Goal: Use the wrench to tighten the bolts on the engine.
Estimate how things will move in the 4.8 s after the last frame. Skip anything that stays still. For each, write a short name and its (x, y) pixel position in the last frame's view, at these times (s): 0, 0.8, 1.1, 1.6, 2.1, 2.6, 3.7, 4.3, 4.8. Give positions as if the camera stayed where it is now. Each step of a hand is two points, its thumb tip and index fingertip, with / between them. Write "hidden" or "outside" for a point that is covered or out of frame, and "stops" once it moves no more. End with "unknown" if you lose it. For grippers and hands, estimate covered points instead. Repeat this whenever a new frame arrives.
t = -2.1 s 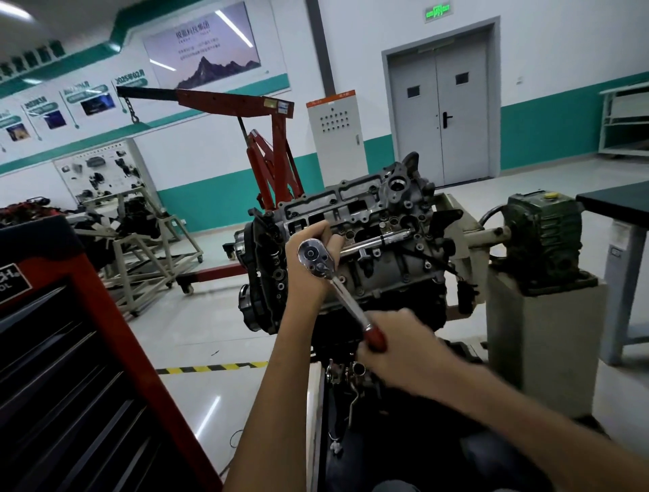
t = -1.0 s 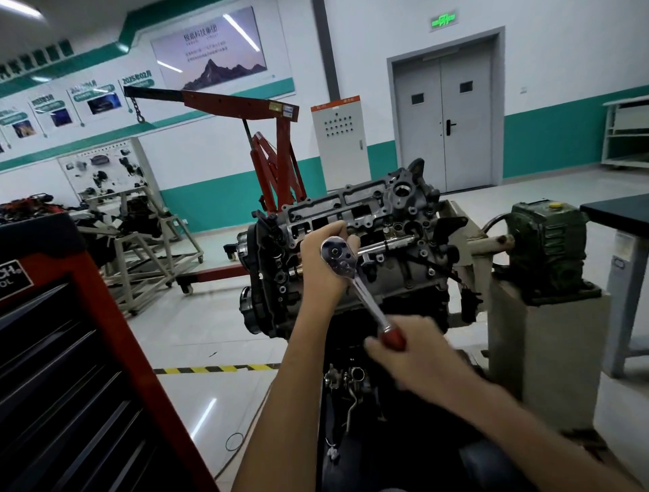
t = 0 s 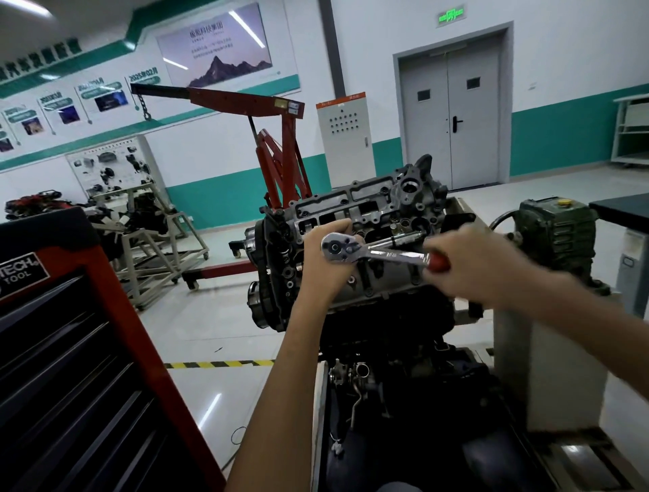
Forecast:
chrome ratchet wrench with red handle: (407, 258) (420, 242) (361, 317) (398, 266) (405, 258) (369, 312) (405, 290) (416, 266) (404, 272)
left hand: (358, 238)/(344, 249) (374, 235)/(354, 252) (362, 232)/(350, 249) (346, 235)/(337, 248) (357, 239)/(345, 251) (360, 239)/(344, 254) (362, 237)/(349, 250) (367, 238)/(351, 246) (359, 236)/(353, 250)
right hand: (419, 271)/(434, 274) (437, 246)/(453, 246) (342, 362)/(363, 369) (412, 282)/(425, 287) (423, 276)/(431, 279) (365, 352)/(378, 356) (413, 315)/(425, 315) (434, 287)/(439, 285) (423, 302)/(429, 303)

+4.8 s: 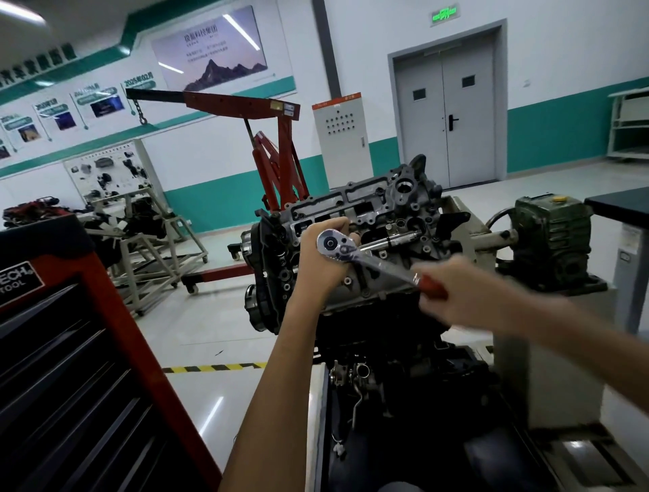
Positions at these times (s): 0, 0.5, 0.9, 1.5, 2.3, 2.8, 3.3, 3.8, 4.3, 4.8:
chrome ratchet wrench with red handle: (399, 273) (349, 321) (408, 256) (409, 248) (397, 252) (387, 286) (352, 320) (395, 278) (409, 250) (368, 315)
left hand: (353, 237)/(347, 252) (355, 237)/(340, 249) (355, 239)/(345, 252) (359, 244)/(349, 255) (347, 237)/(335, 250) (346, 242)/(330, 253) (353, 238)/(337, 254) (346, 239)/(339, 247) (355, 239)/(342, 251) (358, 237)/(345, 252)
right hand: (418, 303)/(423, 304) (334, 368)/(345, 371) (432, 269)/(437, 271) (433, 256)/(436, 260) (424, 264)/(427, 265) (405, 317)/(409, 318) (340, 366)/(354, 369) (414, 305)/(421, 303) (433, 267)/(433, 269) (366, 361)/(377, 363)

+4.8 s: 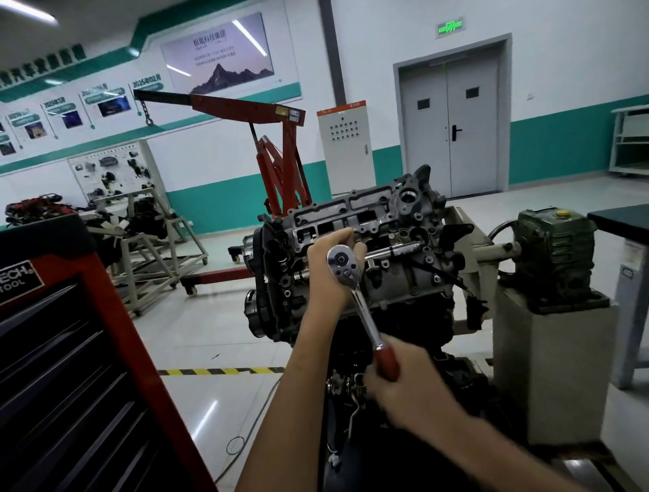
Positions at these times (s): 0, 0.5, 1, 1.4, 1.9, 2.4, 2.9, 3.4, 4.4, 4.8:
chrome ratchet wrench with red handle: (369, 326) (372, 323) (402, 267) (366, 322) (361, 328) (414, 252) (391, 305) (352, 329) (407, 255) (353, 327)
right hand: (366, 373)/(377, 376) (369, 364)/(383, 363) (418, 281)/(433, 285) (363, 358)/(376, 359) (352, 368)/(367, 367) (432, 258)/(444, 246) (401, 336)/(410, 331) (330, 379)/(345, 379) (428, 267)/(437, 262) (333, 379)/(347, 380)

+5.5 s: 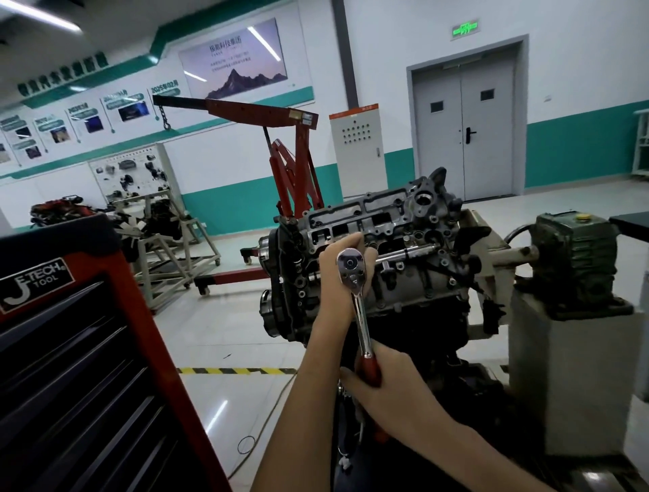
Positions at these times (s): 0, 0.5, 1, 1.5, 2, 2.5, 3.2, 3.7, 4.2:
chrome ratchet wrench with red handle: (363, 332) (402, 294) (406, 262) (362, 332) (390, 321) (419, 251) (409, 250) (389, 313) (373, 330)
left hand: (374, 245)/(360, 264) (360, 249)/(347, 263) (360, 250)/(343, 263) (358, 255)/(340, 266) (365, 251)/(354, 266) (367, 258)/(359, 261) (356, 256)/(346, 270) (355, 256)/(339, 275) (371, 250)/(357, 271)
right hand: (338, 376)/(358, 379) (409, 311)/(424, 307) (423, 274)/(435, 267) (357, 374)/(373, 373) (386, 348)/(403, 350) (437, 246)/(444, 237) (429, 242)/(436, 237) (394, 337)/(401, 328) (357, 370)/(365, 374)

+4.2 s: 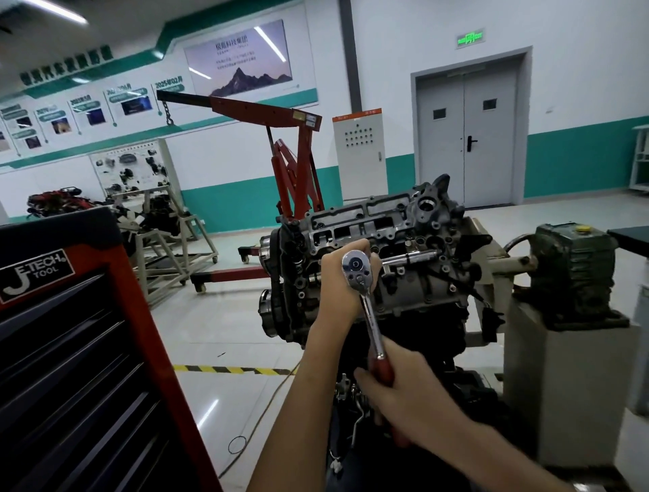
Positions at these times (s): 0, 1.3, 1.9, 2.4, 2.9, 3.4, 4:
chrome ratchet wrench with red handle: (374, 334) (387, 320) (396, 284) (389, 304) (367, 336) (399, 266) (404, 269)
left hand: (375, 254)/(360, 274) (362, 254)/(349, 271) (351, 258)/(346, 275) (354, 258)/(337, 278) (374, 250)/(372, 271) (351, 259)/(338, 277) (356, 257)/(339, 277)
right hand: (357, 373)/(366, 378) (391, 346)/(397, 337) (419, 294)/(418, 286) (411, 332)/(398, 319) (349, 381)/(360, 377) (425, 271)/(418, 263) (423, 285)/(436, 288)

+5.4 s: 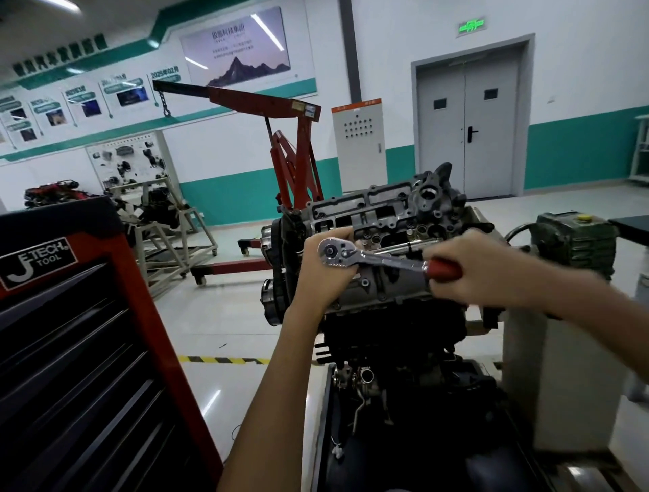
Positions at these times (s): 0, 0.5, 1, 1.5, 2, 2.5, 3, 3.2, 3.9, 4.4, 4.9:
chrome ratchet wrench with red handle: (406, 264) (358, 322) (389, 306) (417, 256) (372, 319) (393, 309) (423, 250) (381, 309) (377, 316) (414, 264) (397, 285)
left hand: (360, 242)/(341, 263) (359, 240)/(343, 263) (360, 239)/(346, 263) (365, 246)/(354, 261) (372, 241)/(359, 264) (372, 242)/(360, 259) (370, 242)/(358, 258) (365, 236)/(355, 260) (369, 236)/(357, 260) (363, 241)/(348, 264) (356, 243)/(340, 266)
right hand: (427, 291)/(435, 292) (351, 360)/(363, 363) (392, 341)/(406, 343) (438, 274)/(445, 277) (366, 366)/(370, 366) (393, 351)/(404, 348) (446, 265)/(450, 263) (377, 359)/(399, 358) (365, 344)/(383, 355) (428, 271)/(439, 270) (413, 305)/(415, 300)

